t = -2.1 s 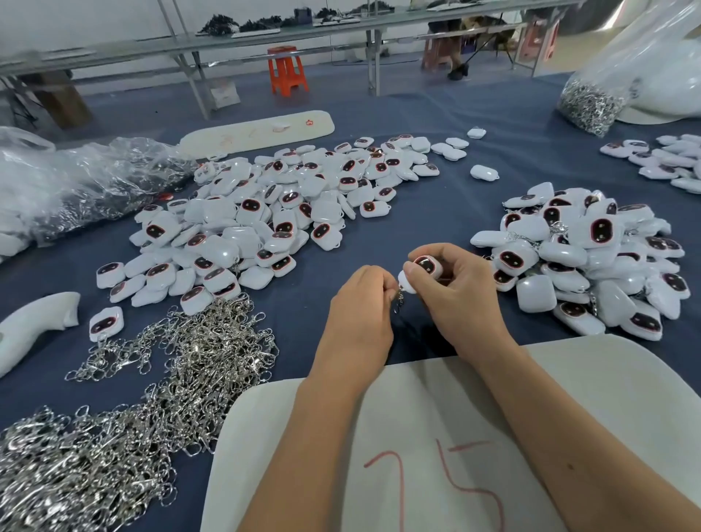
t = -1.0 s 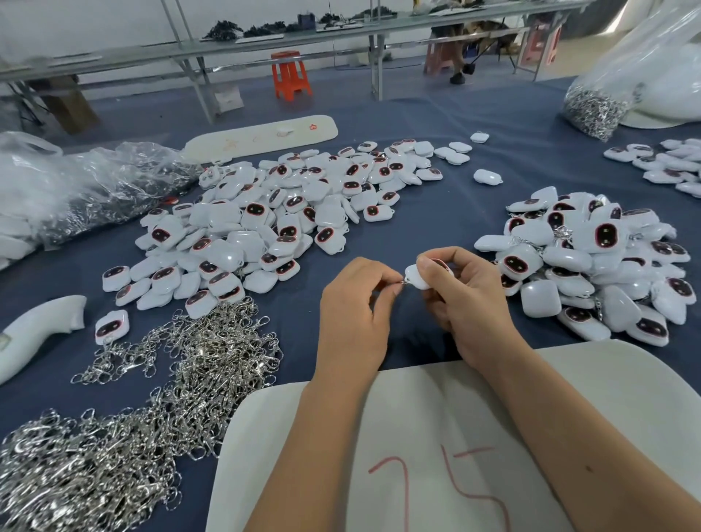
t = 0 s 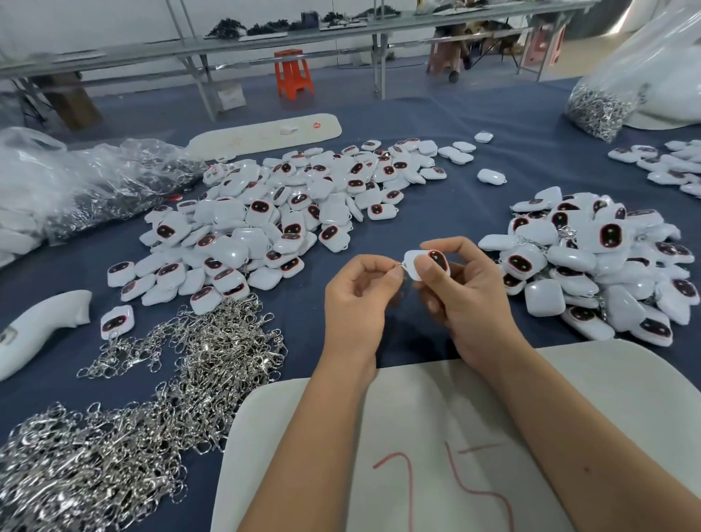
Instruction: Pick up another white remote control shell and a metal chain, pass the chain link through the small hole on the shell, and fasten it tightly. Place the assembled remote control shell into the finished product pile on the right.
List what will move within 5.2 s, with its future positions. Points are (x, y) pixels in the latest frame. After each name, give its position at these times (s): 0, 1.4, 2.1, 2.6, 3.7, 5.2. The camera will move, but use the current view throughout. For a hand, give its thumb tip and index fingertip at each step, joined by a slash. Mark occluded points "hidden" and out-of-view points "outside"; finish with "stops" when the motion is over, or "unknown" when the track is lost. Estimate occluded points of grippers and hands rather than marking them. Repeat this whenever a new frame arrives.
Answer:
white remote control shell: (425, 264) (406, 264) (406, 272) (405, 263) (504, 274) (504, 274)
metal chain with clasp: (400, 271) (382, 269) (382, 278) (383, 267) hidden (481, 268)
left hand: (395, 274)/(398, 274) (375, 269)/(383, 261) (368, 279)/(375, 284) (378, 274)/(376, 266) (469, 234)/(480, 233) (205, 315)/(222, 291)
right hand: (417, 257)/(423, 253) (407, 275)/(405, 252) (404, 278)/(405, 261) (407, 272)/(403, 246) (516, 248)/(601, 212) (237, 305)/(204, 279)

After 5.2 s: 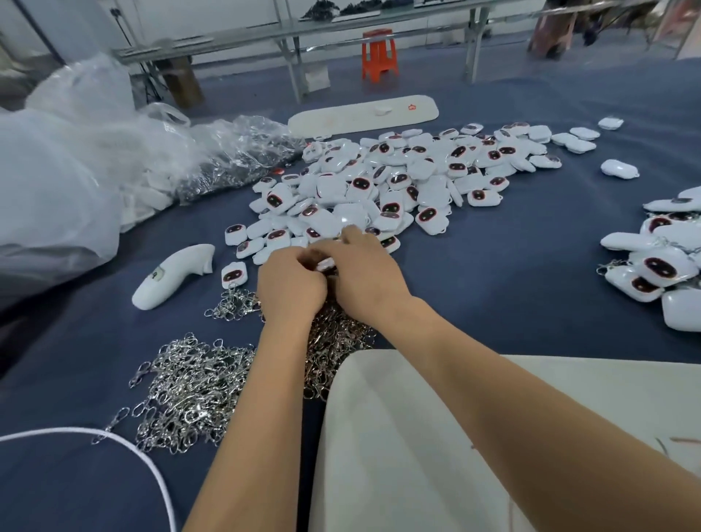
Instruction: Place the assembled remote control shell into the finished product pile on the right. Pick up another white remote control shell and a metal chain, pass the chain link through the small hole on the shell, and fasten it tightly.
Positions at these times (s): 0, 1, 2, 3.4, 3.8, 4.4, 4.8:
white remote control shell: (326, 263) (435, 266) (550, 279) (542, 282) (545, 279) (536, 281) (535, 282)
metal chain with clasp: hidden (387, 280) (498, 277) (491, 275) (501, 272) (494, 282) (493, 283)
left hand: (309, 279)/(324, 259) (384, 276)/(380, 276) (491, 289)/(489, 275) (488, 274)/(488, 263) (486, 264)/(494, 264) (483, 270)/(493, 276) (486, 275)/(491, 280)
right hand: (336, 274)/(310, 247) (448, 230)/(461, 247) (508, 266)/(504, 274) (500, 272)/(493, 272) (512, 263)/(505, 268) (508, 270)/(501, 276) (504, 269)/(497, 276)

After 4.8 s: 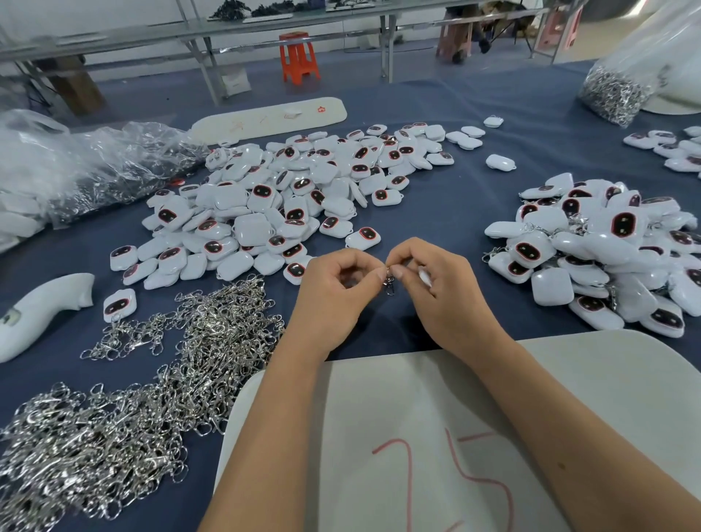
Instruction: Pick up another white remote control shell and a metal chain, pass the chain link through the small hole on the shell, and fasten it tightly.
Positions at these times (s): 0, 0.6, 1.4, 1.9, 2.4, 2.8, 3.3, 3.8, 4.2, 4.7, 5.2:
white remote control shell: (425, 276) (431, 277) (438, 274) (437, 273) (442, 268) (442, 267) (441, 257) (422, 259) (422, 260) (421, 264) (417, 256)
metal chain with clasp: (389, 282) (397, 278) (395, 264) (395, 261) (398, 263) (397, 259) (391, 275) (397, 276) (401, 275) (399, 283) (396, 279)
left hand: (382, 274)/(386, 279) (382, 274)/(387, 277) (385, 269)/(390, 275) (385, 266)/(390, 272) (385, 265)/(393, 271) (384, 259)/(389, 267) (372, 269)/(380, 276) (388, 276)/(392, 282) (392, 278)/(396, 283) (389, 279)/(393, 286) (380, 266)/(387, 271)
right hand: (398, 266)/(391, 274) (403, 263)/(394, 270) (403, 266)/(393, 268) (409, 258)/(402, 258) (407, 265)/(397, 263) (402, 260)/(401, 254) (444, 222)/(419, 242) (420, 246)/(413, 249) (422, 251)/(411, 250) (417, 256)/(409, 257) (414, 245)/(408, 248)

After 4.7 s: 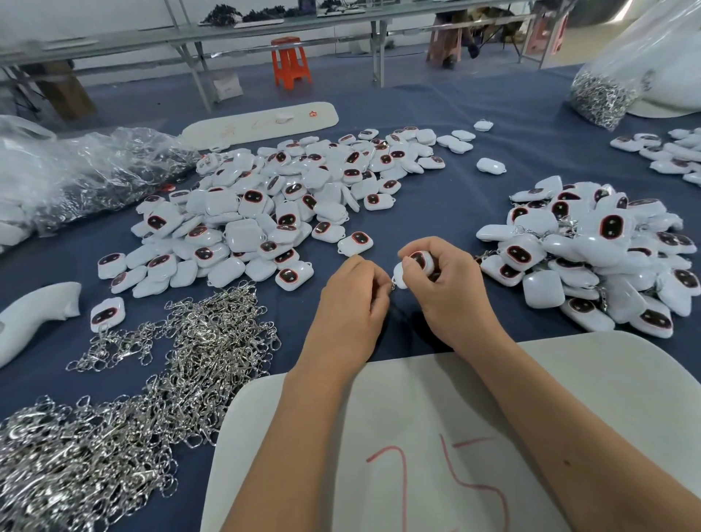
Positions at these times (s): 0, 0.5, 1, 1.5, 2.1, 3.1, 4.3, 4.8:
white remote control shell: (413, 269) (409, 261) (407, 257) (404, 265) (406, 252) (405, 249) (406, 255) (411, 254)
metal chain with clasp: (392, 287) (388, 284) (391, 275) (379, 289) (382, 258) (381, 254) (371, 271) (387, 271)
left hand: (381, 284)/(386, 291) (373, 271)/(379, 276) (381, 270)/(387, 270) (369, 278)/(372, 286) (381, 263)/(383, 261) (378, 261)/(390, 256) (360, 282)/(378, 269) (383, 272)/(384, 263)
right hand: (409, 261)/(402, 261) (406, 250)/(400, 252) (416, 241)/(401, 248) (392, 266)/(399, 258) (398, 266)/(397, 244) (400, 263)/(395, 240) (405, 271)/(392, 240) (409, 263)/(396, 243)

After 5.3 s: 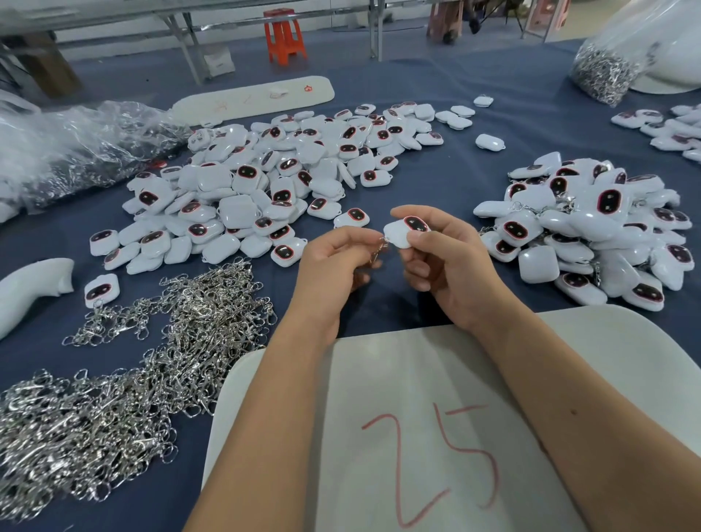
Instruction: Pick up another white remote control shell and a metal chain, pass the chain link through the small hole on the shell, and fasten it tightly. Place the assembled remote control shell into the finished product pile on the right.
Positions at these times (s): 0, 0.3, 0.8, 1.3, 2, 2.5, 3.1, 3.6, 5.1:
white remote control shell: (406, 231) (407, 230) (412, 226) (545, 199) stops
metal chain with clasp: (378, 251) (382, 253) (385, 239) hidden hidden hidden hidden hidden hidden
white remote control shell: (288, 252) (288, 252) (288, 252) (288, 252) (288, 252) (256, 248) (339, 250) (416, 253) (420, 250)
metal chain with clasp: hidden hidden hidden hidden hidden hidden (341, 243) (369, 252) (381, 255)
left hand: (368, 256)/(386, 244) (379, 245)/(386, 245) (377, 243)/(380, 244) (456, 194)/(456, 185) (280, 270)/(291, 264) (236, 290)/(246, 287) (336, 241)/(335, 238) (355, 252)/(363, 246) (368, 250)/(376, 254)
right hand: (407, 239)/(389, 216) (406, 237)/(393, 216) (412, 231)/(404, 211) (547, 202)/(590, 180) (332, 277)/(313, 252) (260, 278)/(259, 253) (342, 248)/(339, 251) (377, 250)/(377, 243) (388, 246)/(379, 246)

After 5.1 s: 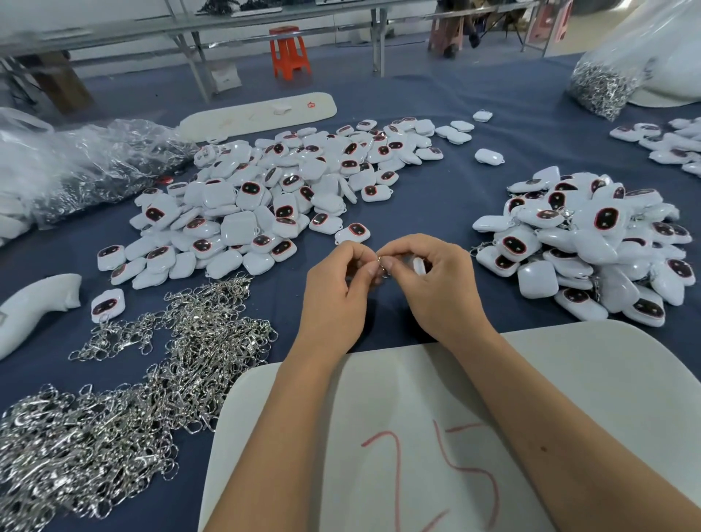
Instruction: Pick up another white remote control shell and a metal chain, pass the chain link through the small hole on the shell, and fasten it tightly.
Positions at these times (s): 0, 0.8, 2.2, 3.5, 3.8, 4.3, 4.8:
white remote control shell: (419, 265) (418, 266) (420, 266) (425, 242) (419, 256) (424, 257) (428, 258)
metal chain with clasp: (381, 271) (380, 275) (379, 271) (396, 281) (401, 286) (405, 289) (407, 289)
left hand: (368, 265)/(376, 269) (364, 265)/(375, 272) (367, 262)/(375, 271) (376, 274)/(385, 280) (383, 277)/(390, 285) (386, 280)/(393, 290) (383, 282)/(394, 291)
right hand: (388, 261)/(378, 262) (387, 263)/(378, 265) (390, 257)/(381, 262) (404, 236)/(414, 228) (404, 239)/(409, 243) (408, 241)/(419, 247) (413, 242)/(423, 246)

